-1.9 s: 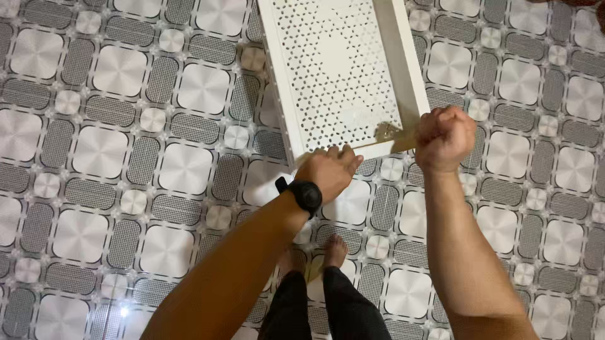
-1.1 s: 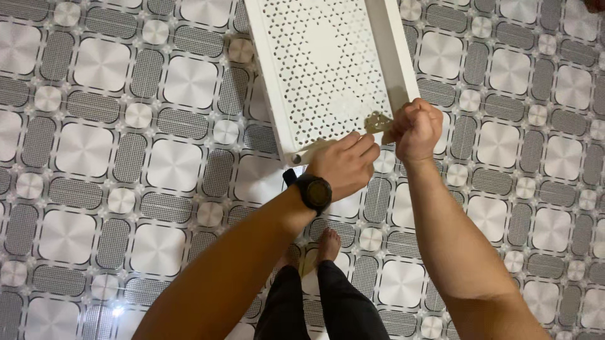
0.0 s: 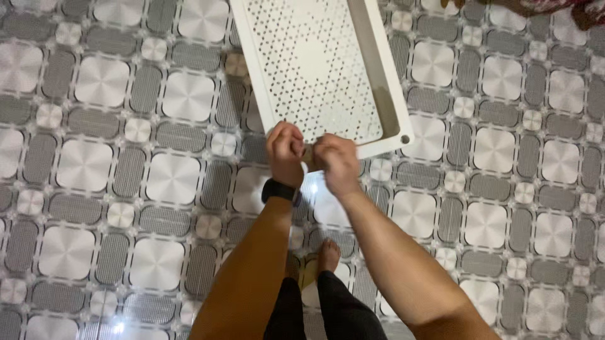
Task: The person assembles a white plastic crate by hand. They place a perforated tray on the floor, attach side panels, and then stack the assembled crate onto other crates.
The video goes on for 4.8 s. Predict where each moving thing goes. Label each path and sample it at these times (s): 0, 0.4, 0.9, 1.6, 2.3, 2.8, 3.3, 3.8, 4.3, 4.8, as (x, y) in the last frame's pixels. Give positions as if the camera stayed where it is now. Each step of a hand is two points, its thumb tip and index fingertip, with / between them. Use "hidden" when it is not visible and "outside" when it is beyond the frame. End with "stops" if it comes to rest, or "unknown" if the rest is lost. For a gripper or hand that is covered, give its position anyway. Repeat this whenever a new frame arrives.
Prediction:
white plastic tiered rack with perforated trays: (315, 61) (312, 62) (309, 78) (330, 69) (340, 65) (337, 66) (351, 62) (344, 64) (354, 65) (338, 86)
left hand: (287, 126)/(298, 137) (303, 184)/(300, 166) (338, 192)/(328, 177) (237, 135)/(229, 114) (286, 155)/(285, 138) (300, 144)/(296, 142) (297, 155)/(304, 146) (297, 146)/(297, 145) (305, 146)/(305, 145) (315, 161)/(279, 155)
right hand: (325, 150)/(320, 158) (396, 117)/(393, 132) (383, 144)/(405, 133) (332, 153)/(349, 119) (392, 108)/(382, 129) (345, 146)/(355, 160) (336, 141)/(330, 149) (349, 140)/(343, 144) (409, 132)/(419, 132) (322, 184)/(327, 185)

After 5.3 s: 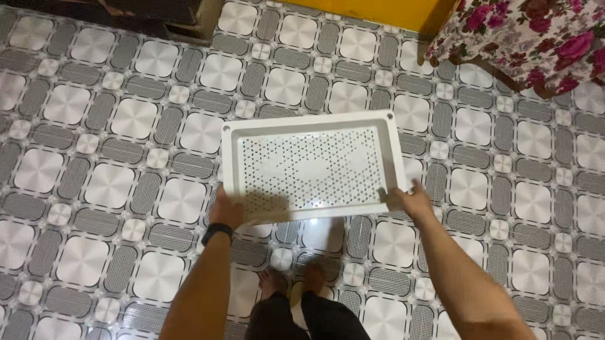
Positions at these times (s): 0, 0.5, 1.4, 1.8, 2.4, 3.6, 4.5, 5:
white plastic tiered rack with perforated trays: (312, 168) (318, 168) (308, 33) outside outside outside stops
left hand: (244, 197)/(229, 186) (242, 194)/(230, 183) (213, 59)/(206, 50) (213, 8)/outside outside (243, 17)/outside (253, 94)/(224, 41) (256, 105)/(228, 51)
right hand: (394, 192)/(405, 184) (391, 195)/(390, 190) (388, 71)/(391, 69) (376, 20)/(383, 26) (371, 10)/(379, 14) (336, 34)/(365, 13) (327, 97)/(359, 66) (334, 106)/(369, 77)

